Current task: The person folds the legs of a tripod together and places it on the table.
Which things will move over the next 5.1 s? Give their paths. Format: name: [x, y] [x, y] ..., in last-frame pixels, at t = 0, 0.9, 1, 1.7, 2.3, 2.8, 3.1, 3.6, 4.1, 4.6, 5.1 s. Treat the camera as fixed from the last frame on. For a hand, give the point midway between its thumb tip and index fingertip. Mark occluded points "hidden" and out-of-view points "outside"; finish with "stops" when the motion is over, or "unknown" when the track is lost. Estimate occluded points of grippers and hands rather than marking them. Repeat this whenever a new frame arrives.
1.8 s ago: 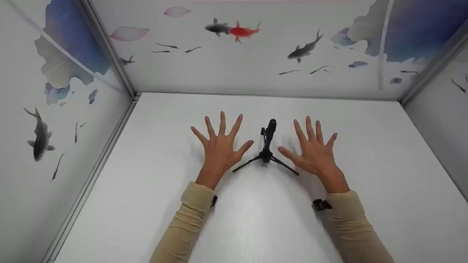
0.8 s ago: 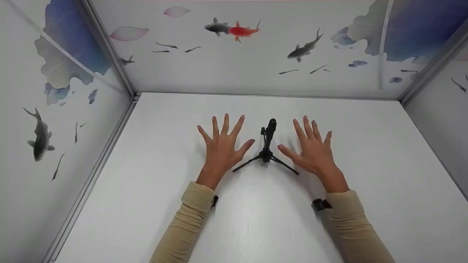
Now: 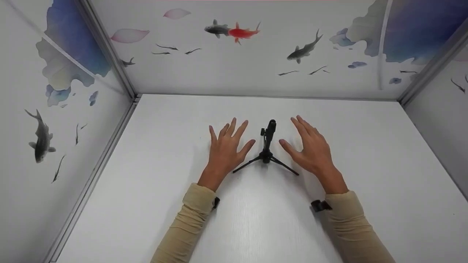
left hand: [254, 132] [261, 140] [261, 141] [264, 149] [266, 153] stops
right hand: [290, 131] [287, 131] [287, 131] [284, 132] [279, 137] [275, 138] stops

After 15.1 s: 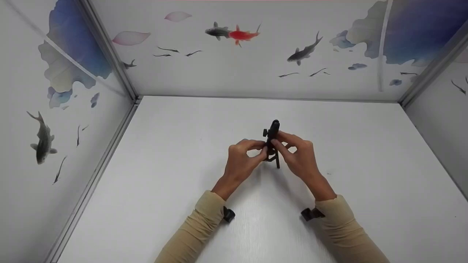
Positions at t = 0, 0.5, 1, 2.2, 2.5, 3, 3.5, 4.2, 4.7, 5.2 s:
left hand: [269, 146] [269, 146] [270, 146] [269, 146] [270, 147] [263, 158] [265, 158] stops
right hand: [276, 138] [277, 138] [276, 138] [276, 139] [281, 136] [279, 155] [274, 159] stops

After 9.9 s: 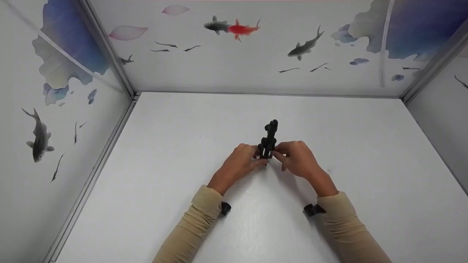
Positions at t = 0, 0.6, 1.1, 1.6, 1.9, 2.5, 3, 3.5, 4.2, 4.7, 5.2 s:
left hand: [270, 160] [268, 162] [269, 162] [270, 162] [270, 162] [271, 159] [270, 152] [274, 132] [268, 129] [256, 125] [250, 126]
right hand: [275, 154] [275, 155] [274, 155] [274, 155] [274, 156] [274, 156] [274, 157] [273, 161] [276, 157] [284, 151] [288, 148]

